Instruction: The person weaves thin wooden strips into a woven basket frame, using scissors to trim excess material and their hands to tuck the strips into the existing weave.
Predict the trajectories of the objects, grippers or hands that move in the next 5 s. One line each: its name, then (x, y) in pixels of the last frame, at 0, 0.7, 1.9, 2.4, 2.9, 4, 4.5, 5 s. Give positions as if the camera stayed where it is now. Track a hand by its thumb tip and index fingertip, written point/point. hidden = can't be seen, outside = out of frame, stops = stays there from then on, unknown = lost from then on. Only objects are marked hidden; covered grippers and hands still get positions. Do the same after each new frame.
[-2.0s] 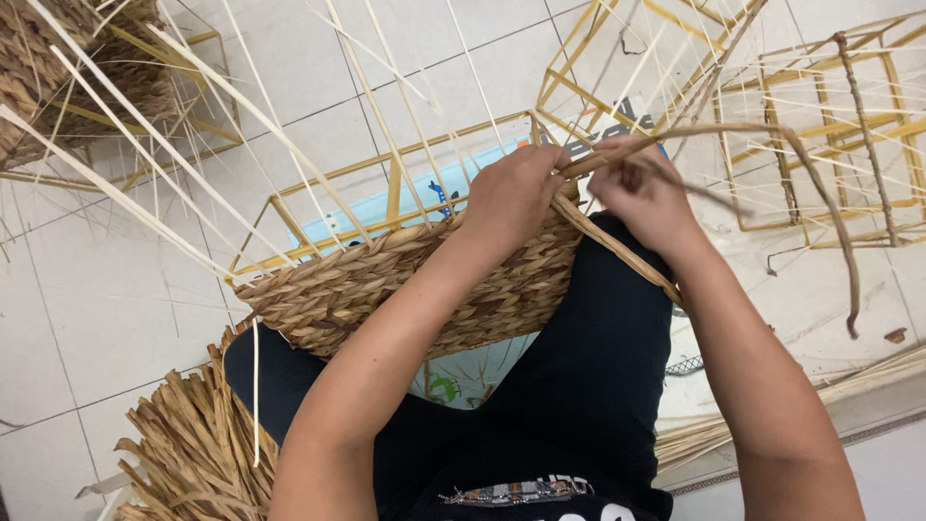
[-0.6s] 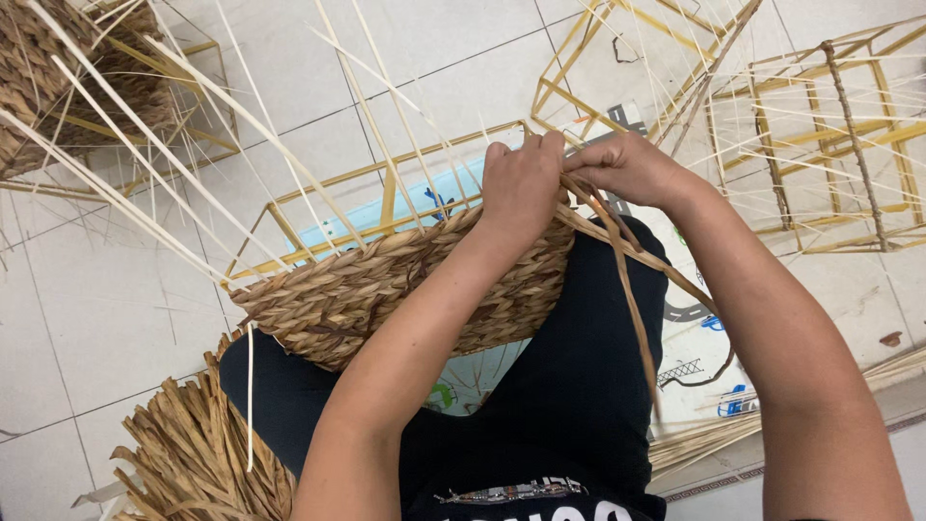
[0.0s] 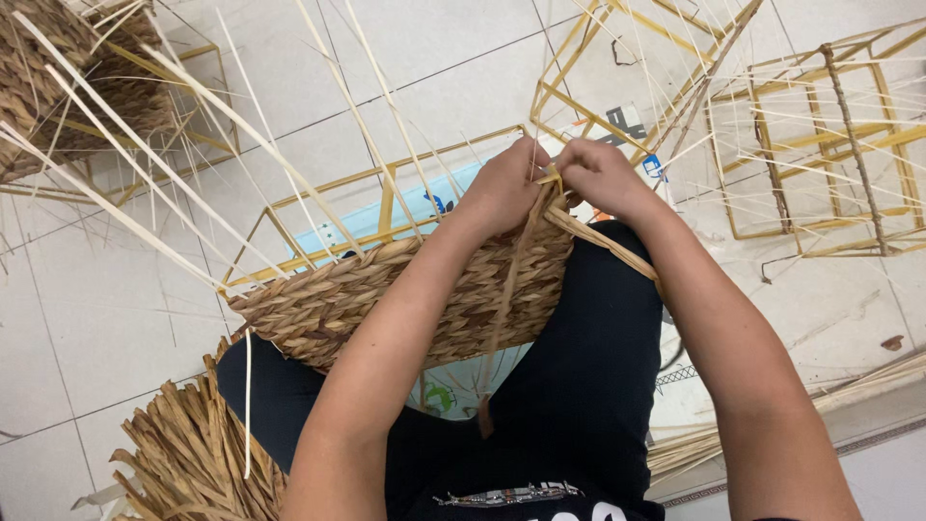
long brown fiber strand: (506, 297) (516, 256) (657, 105) (697, 75) (713, 78) (622, 305) (546, 352) (524, 362)
long brown fiber strand: (625, 253) (625, 253) (625, 253) (625, 253) (625, 253) (625, 253) (690, 210) (620, 106)
left hand: (535, 182)/(539, 161) (536, 186)/(537, 162) (543, 184)/(542, 162) (550, 182)/(545, 161) (554, 177)/(549, 155) (572, 175)/(562, 168) (555, 189)/(559, 168) (553, 191)/(550, 153)
right hand: (562, 170)/(559, 172) (577, 150)/(572, 144) (692, 75)/(662, 77) (761, 27)/(713, 43) (585, 191)/(578, 180) (550, 219)/(548, 215) (572, 197)/(578, 190) (576, 151)/(585, 152)

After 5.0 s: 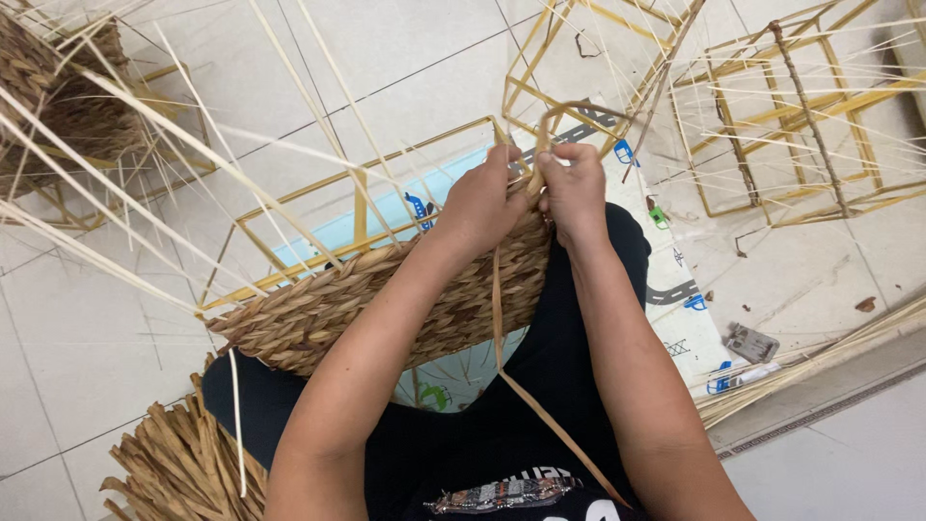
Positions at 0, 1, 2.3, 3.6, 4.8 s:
long brown fiber strand: (501, 369) (501, 369) (501, 369) (507, 361) (498, 317)
long brown fiber strand: (564, 109) (544, 107) (588, 107) (408, 312) (520, 350)
left hand: (521, 194)/(516, 156) (479, 184)/(491, 173) (499, 195)/(476, 187) (291, 440)/(294, 416) (508, 201)/(503, 198)
right hand: (543, 151)/(552, 152) (524, 164)/(529, 163) (532, 158)/(521, 154) (521, 166)/(519, 157) (521, 183)/(518, 177)

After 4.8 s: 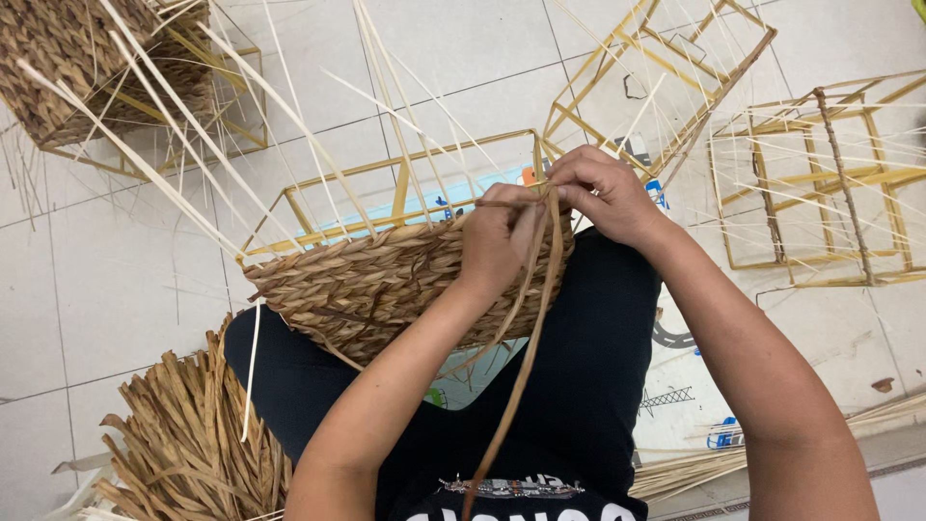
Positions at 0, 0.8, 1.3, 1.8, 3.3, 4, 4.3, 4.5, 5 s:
long brown fiber strand: (514, 311) (401, 277) (452, 236) (454, 209) (511, 255) (500, 235) (502, 243) (503, 237) (495, 238)
long brown fiber strand: (532, 340) (532, 285) (516, 328) (508, 315) (494, 157) (430, 242) (416, 231) (420, 238) (380, 182)
left hand: (542, 206)/(537, 202) (532, 201)/(530, 168) (537, 219)/(535, 219) (528, 251)/(514, 225) (527, 187)/(529, 179) (503, 209)/(496, 171) (510, 217)/(476, 171) (537, 252)/(448, 148) (478, 206)/(476, 186)
right hand: (556, 193)/(554, 187) (545, 194)/(546, 185) (556, 192)/(555, 182) (543, 174)/(550, 173) (543, 207)/(548, 192) (519, 202)/(531, 192) (518, 197)/(526, 189) (515, 200)/(521, 191) (528, 196)/(522, 188)

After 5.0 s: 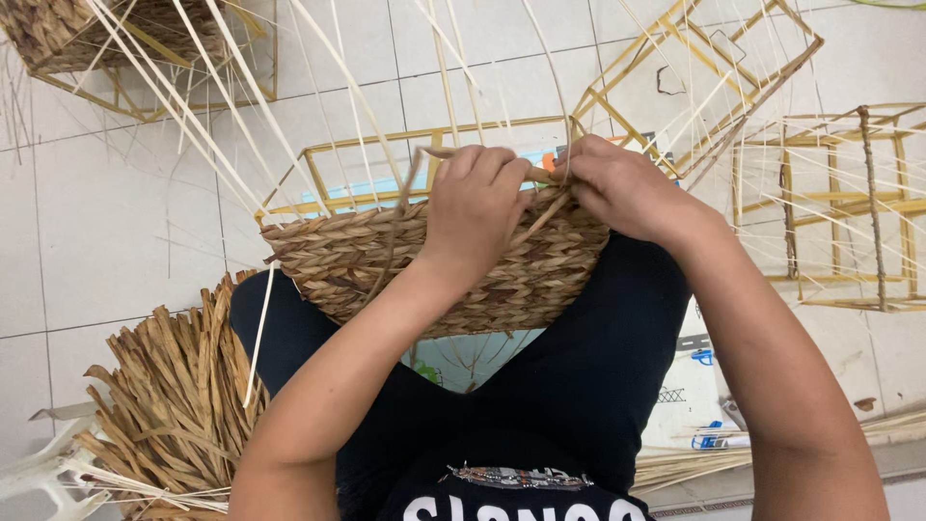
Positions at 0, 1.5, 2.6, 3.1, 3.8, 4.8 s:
partly woven basket with yellow frame: (434, 236) (438, 242) (442, 240) (444, 244) (454, 240) (523, 192)
long brown fiber strand: (538, 224) (510, 194) (405, 200) (417, 236) (480, 215) (545, 167)
long brown fiber strand: (422, 152) (504, 208) (501, 267) (545, 209) (496, 280) (580, 224)
left hand: (522, 189)/(524, 167) (468, 205)/(477, 192) (534, 200)/(528, 181) (524, 209)/(520, 201) (396, 240)/(382, 222) (264, 352)/(261, 355)
right hand: (568, 184)/(563, 175) (544, 196)/(543, 180) (557, 194)/(544, 183) (548, 171)/(550, 168) (551, 162)/(551, 162) (610, 159)/(609, 154)

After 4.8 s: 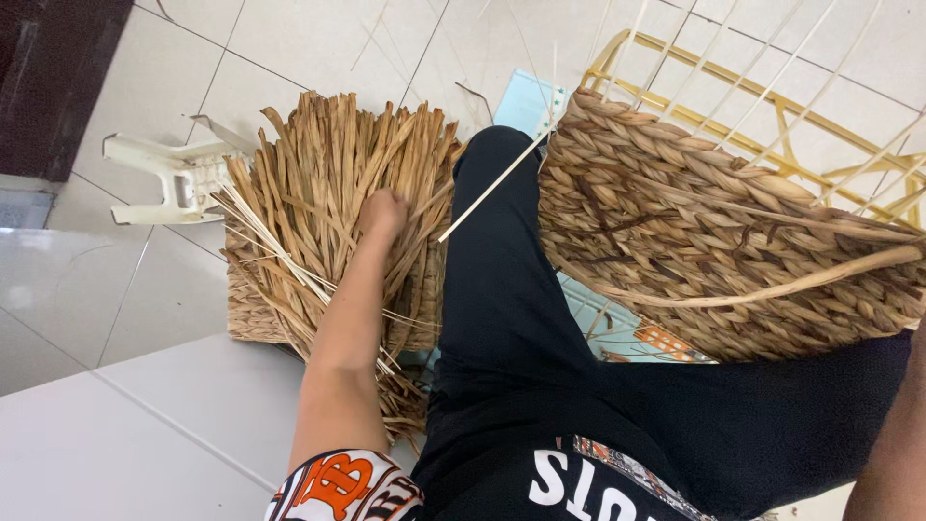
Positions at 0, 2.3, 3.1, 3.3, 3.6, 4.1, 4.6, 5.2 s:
partly woven basket with yellow frame: (738, 224) (716, 227) (716, 227) (706, 227) (701, 228) (704, 230) (709, 233) (698, 234)
long brown fiber strand: (789, 217) (749, 226) (749, 226) (792, 247) hidden hidden hidden hidden
long brown fiber strand: (774, 292) (735, 305) (735, 305) (759, 302) (744, 306) (840, 287) (651, 195) (790, 193)
tan fiber strand: hidden hidden (648, 202) (655, 220) (657, 214) (666, 229) (664, 192) (673, 198)
left hand: (405, 201)/(399, 201) (389, 156)/(354, 118) (842, 228)/(847, 223) (863, 259)/(851, 251) (876, 259)/(863, 253) (837, 306)/(828, 252) (840, 237)/(817, 218) (916, 220)/(914, 200)
right hand: (885, 258)/(888, 252) (875, 188)/(845, 193) outside (917, 258)/outside (866, 291)/(881, 283) (916, 273)/(921, 267) (888, 255)/(925, 250) (881, 267)/(903, 262)

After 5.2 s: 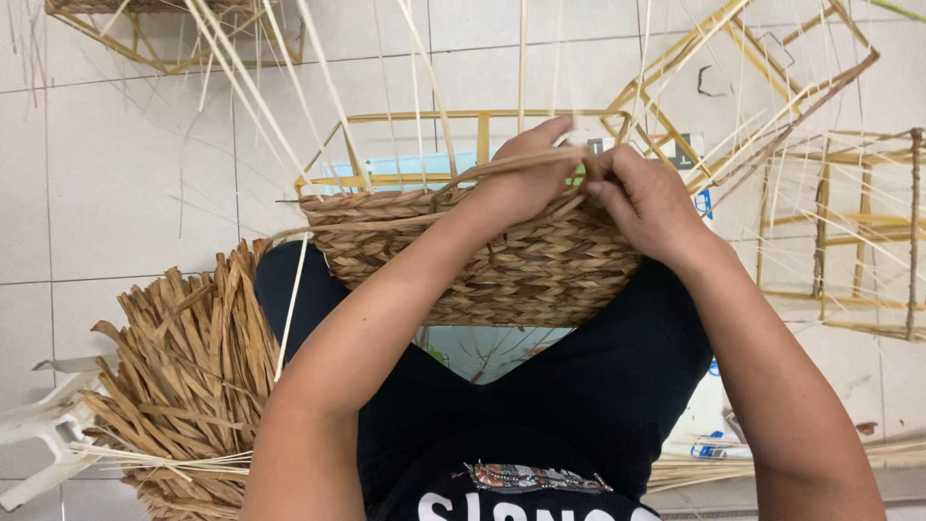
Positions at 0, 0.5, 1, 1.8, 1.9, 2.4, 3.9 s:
long brown fiber strand: (499, 166) (487, 216) (398, 150) (401, 217) (395, 178) (374, 169) (403, 137)
tan fiber strand: (420, 220) (407, 236) (409, 251) (408, 235) (416, 219) (380, 225) (393, 231)
left hand: (579, 144)/(573, 128) (594, 134)/(582, 135) (560, 195)/(569, 165) (540, 201)/(538, 195) (537, 185)/(540, 175) (499, 189)/(491, 175) (507, 190)/(504, 182)
right hand: (592, 186)/(603, 173) (595, 194)/(595, 178) (578, 188)/(570, 174) (576, 157)/(572, 155) (576, 158)/(573, 155) (555, 187)/(558, 181) (538, 184)/(544, 179)

